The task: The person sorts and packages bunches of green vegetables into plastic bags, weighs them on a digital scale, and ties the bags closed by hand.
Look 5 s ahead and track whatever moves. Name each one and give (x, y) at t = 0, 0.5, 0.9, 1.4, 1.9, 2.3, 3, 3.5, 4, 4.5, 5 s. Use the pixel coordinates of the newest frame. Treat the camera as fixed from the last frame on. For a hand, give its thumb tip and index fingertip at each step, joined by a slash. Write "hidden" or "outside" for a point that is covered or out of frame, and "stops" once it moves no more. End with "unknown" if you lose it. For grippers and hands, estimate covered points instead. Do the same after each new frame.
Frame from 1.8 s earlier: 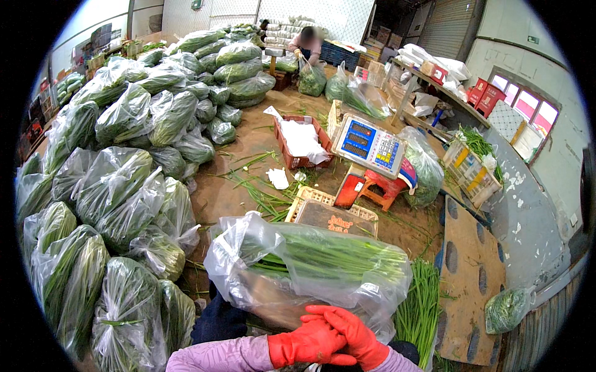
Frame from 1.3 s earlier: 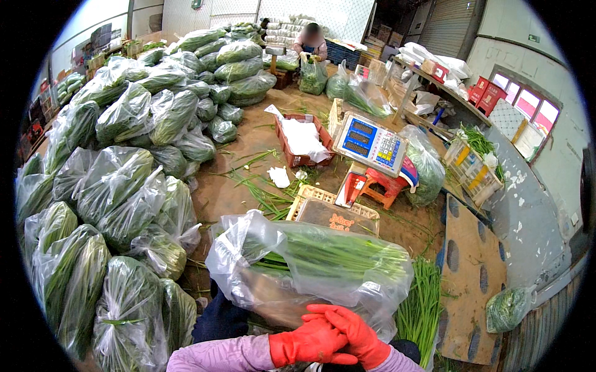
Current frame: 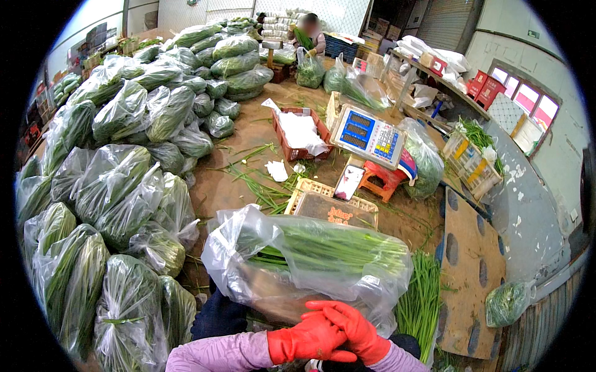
left hand: (348, 360)/(354, 334) (349, 363)/(352, 335) (347, 363)/(351, 337) (347, 364)/(349, 337) (347, 369)/(352, 341) outside/(351, 349) outside/(346, 354) (357, 362)/(354, 337) (354, 358)/(369, 326) outside/(372, 365) outside

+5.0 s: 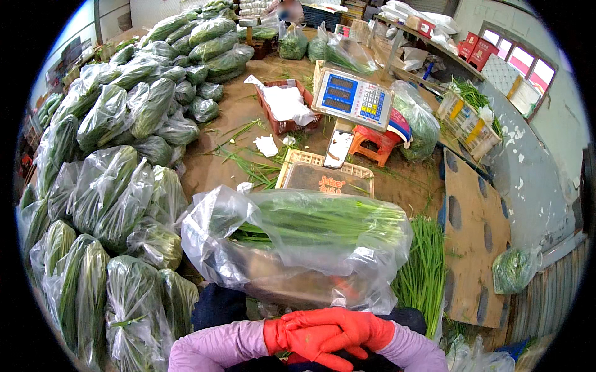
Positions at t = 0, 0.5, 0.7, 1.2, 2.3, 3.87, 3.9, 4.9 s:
clear plastic bag of green chives: (298, 242) (298, 242) (298, 242) (298, 242) (298, 242) (298, 242) (298, 242) (312, 223)
left hand: (342, 371)/(366, 353) outside/(388, 365) outside/(379, 356) (344, 325)/(363, 309) (347, 351)/(369, 345) (339, 305)/(351, 290) (341, 307)/(354, 292) (298, 236)/(288, 205)
right hand: (320, 355)/(284, 326) (309, 366)/(272, 335) (320, 333)/(292, 307) (337, 321)/(314, 313) (322, 330)/(297, 324) (441, 323)/(446, 307) (443, 325)/(448, 309) (349, 235)/(360, 202)

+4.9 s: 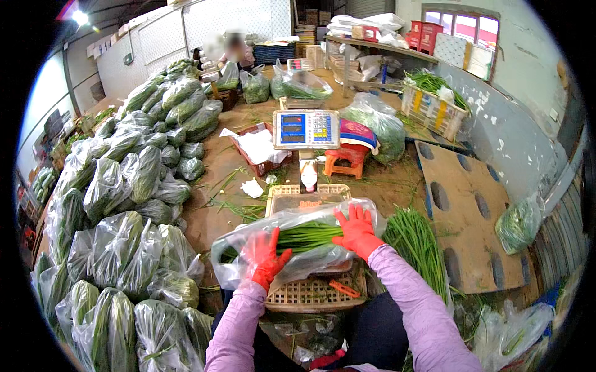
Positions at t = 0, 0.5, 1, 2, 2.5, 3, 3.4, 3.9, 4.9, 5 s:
clear plastic bag of green chives: (298, 242) (297, 239) (289, 247) (298, 230) (292, 229) (291, 227) (274, 227) (271, 236) (292, 245) (292, 248)
left hand: (290, 255)/(275, 232) (290, 249)/(283, 227) (294, 276)/(281, 246) (208, 206)/(217, 201) (194, 168)/(211, 168) (170, 181)/(182, 180) (173, 186)/(187, 184) (248, 249)/(267, 232) (262, 233)/(266, 225) (244, 232)/(246, 221)
right hand: (333, 244)/(335, 214) (330, 242)/(336, 212) (366, 250)/(372, 224) (393, 187)/(396, 178) (375, 147)/(358, 143) (425, 163)/(424, 150) (354, 123)/(338, 131) (278, 187)/(253, 204) (300, 215)/(297, 215) (323, 228)/(324, 225)

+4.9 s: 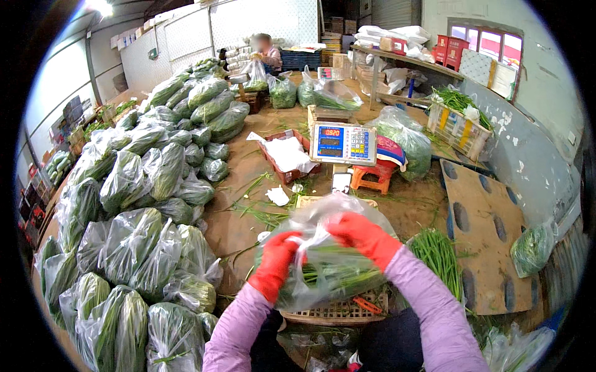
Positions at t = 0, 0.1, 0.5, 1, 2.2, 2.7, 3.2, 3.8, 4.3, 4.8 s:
clear plastic bag of green chives: (324, 260) (321, 262) (325, 265) (328, 274) (320, 272) (296, 256) (104, 230) stops
left hand: (294, 246)/(297, 237) (273, 242)/(275, 231) (252, 207)/(271, 201) (316, 238)/(316, 209) (307, 285)/(302, 258) (240, 215)/(232, 214) (185, 248)/(165, 238) (267, 312)/(270, 304) (249, 310)/(251, 299) (256, 289)/(261, 279)
right hand: (336, 231)/(332, 230) (355, 244)/(355, 242) (346, 235)/(334, 227) (354, 266)/(341, 242) (391, 241)/(391, 234) (407, 236)/(406, 228) (392, 244)/(390, 235) (494, 341)/(487, 346) outside outside

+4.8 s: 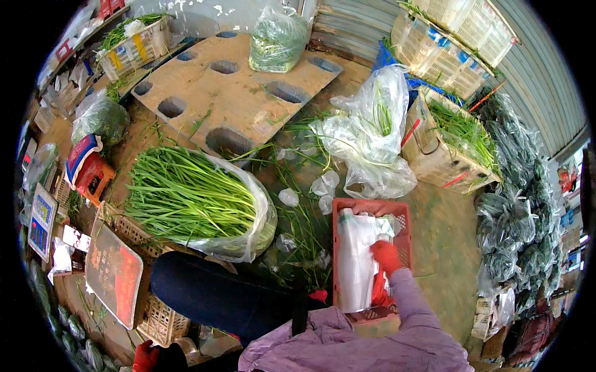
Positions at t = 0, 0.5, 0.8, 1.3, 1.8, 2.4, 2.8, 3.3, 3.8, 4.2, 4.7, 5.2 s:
empty clear plastic bag: (361, 256) (353, 257) (377, 231) (307, 178) (114, 328) (107, 329) (114, 330) (148, 331) (148, 321) (128, 294) (110, 324) hidden
left hand: (152, 350)/(145, 340) (152, 348)/(144, 337) (154, 347)/(146, 336) (154, 350)/(132, 308) (96, 343)/(93, 333) (104, 359)/(98, 349) (106, 350)/(106, 341) (126, 345)/(100, 355) (141, 360)/(142, 353) outside/(146, 365) unknown
right hand: (372, 248)/(371, 247) (345, 257)/(346, 255) (399, 211)/(396, 211) (281, 195)/(272, 187) (135, 297)/(123, 273) (133, 322)/(134, 321) (137, 319)/(150, 326) (147, 332)/(151, 330) (157, 330)/(163, 316) (123, 160)/(132, 150) (102, 233)/(102, 229) unknown

